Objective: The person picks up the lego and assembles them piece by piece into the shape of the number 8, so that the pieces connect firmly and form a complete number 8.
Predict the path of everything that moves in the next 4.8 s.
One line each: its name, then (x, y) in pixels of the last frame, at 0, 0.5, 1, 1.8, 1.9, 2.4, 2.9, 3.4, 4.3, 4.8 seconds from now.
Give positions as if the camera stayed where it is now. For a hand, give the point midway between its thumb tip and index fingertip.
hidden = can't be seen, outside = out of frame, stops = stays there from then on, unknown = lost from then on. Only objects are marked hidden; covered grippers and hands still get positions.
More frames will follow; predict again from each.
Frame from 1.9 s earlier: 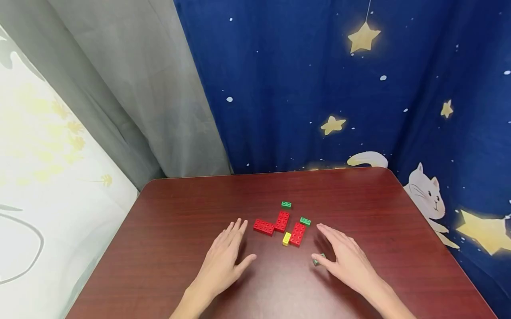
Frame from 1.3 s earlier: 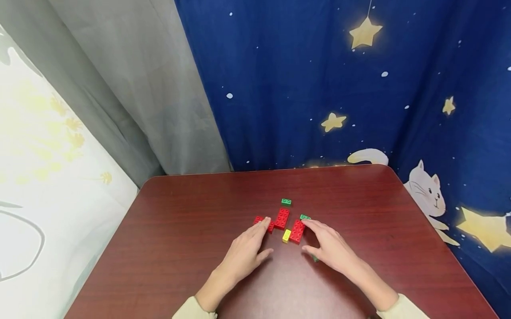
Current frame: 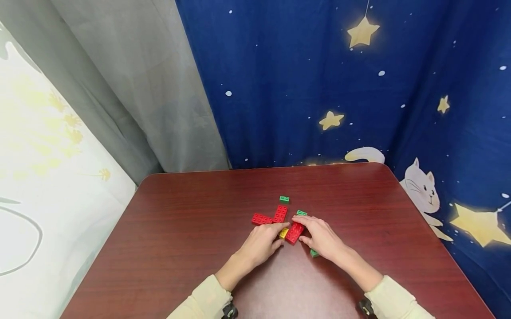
small yellow lego brick: (283, 233) (279, 237) (272, 239) (269, 235) (270, 235) stops
large red lego brick: (295, 233) (293, 235) (289, 237) (282, 238) stops
left hand: (282, 234) (279, 238) (271, 240) (268, 237) (269, 237) (271, 237) stops
right hand: (292, 231) (292, 233) (290, 235) (283, 240) stops

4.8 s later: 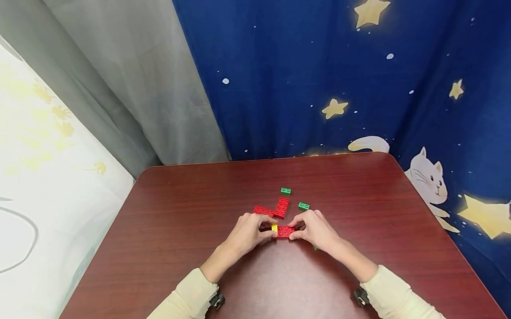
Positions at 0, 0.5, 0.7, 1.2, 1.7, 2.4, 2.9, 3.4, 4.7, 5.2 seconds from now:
small green lego brick: (303, 206) (303, 206) (303, 206) (303, 206) (303, 206) (303, 211) (303, 212) (301, 211) (293, 226) (292, 228)
right hand: (284, 233) (283, 234) (284, 233) (293, 213) (298, 205) (299, 210) (298, 212) (296, 211) (287, 227) (287, 230)

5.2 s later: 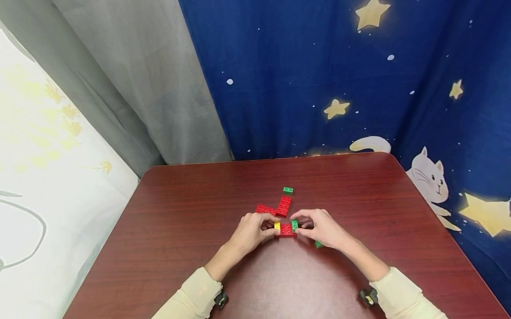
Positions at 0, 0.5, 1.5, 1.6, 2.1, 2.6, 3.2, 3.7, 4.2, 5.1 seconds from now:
left hand: (276, 228) (276, 228) (276, 228) (276, 228) (276, 228) (276, 228) (277, 228) (276, 228) (276, 228) (266, 217)

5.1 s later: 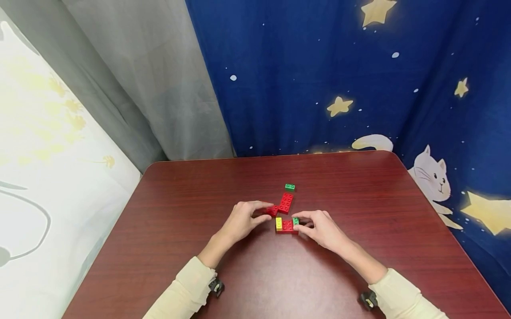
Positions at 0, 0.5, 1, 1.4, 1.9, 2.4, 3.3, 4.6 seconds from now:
large red lego brick: (271, 210) (271, 210) (268, 207) (268, 207) (264, 209) (267, 204) (285, 217) (288, 219)
left hand: (268, 213) (261, 202) (260, 205) (259, 205) (256, 207) (257, 204) (275, 218) (278, 221)

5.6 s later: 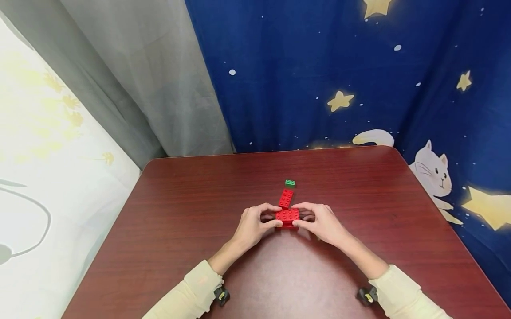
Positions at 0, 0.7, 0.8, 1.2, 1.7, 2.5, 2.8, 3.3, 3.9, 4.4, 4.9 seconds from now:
right hand: (287, 217) (288, 216) (288, 216) (288, 215) (289, 216) (289, 216) (288, 216) (288, 216) (291, 214) (314, 222) (317, 234)

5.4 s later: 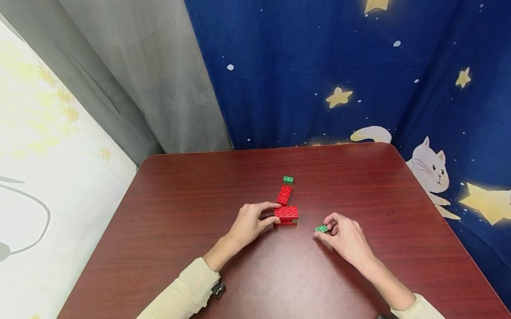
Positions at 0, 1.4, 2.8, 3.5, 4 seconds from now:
small green lego brick: (321, 229) (319, 217) (296, 206) stops
right hand: (316, 231) (315, 219) (292, 208) stops

